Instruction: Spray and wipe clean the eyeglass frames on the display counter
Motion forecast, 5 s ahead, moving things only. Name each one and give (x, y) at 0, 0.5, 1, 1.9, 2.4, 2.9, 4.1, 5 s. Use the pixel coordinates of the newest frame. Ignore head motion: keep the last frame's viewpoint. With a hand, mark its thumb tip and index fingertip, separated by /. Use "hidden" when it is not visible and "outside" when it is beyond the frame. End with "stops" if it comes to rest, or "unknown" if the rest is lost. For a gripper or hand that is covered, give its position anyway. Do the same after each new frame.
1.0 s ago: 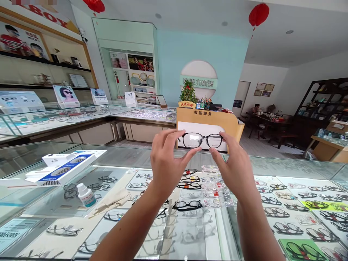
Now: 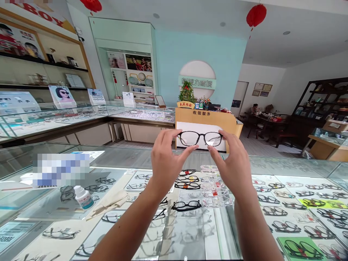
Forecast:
black-rimmed eyeglasses: (201, 138) (198, 139) (200, 138) (200, 135) (199, 136) (201, 138) (199, 151) (198, 145)
left hand: (196, 145)/(182, 132) (196, 144)/(180, 132) (195, 143)/(183, 131) (192, 141)/(178, 128) (193, 144)/(180, 128) (195, 144)/(183, 129) (194, 153)/(194, 136) (200, 147)/(197, 149)
right hand: (211, 145)/(217, 132) (209, 146)/(213, 133) (211, 145)/(216, 131) (225, 137)/(225, 127) (224, 135)/(219, 131) (225, 136)/(213, 135) (202, 151)/(201, 154) (199, 155)/(196, 149)

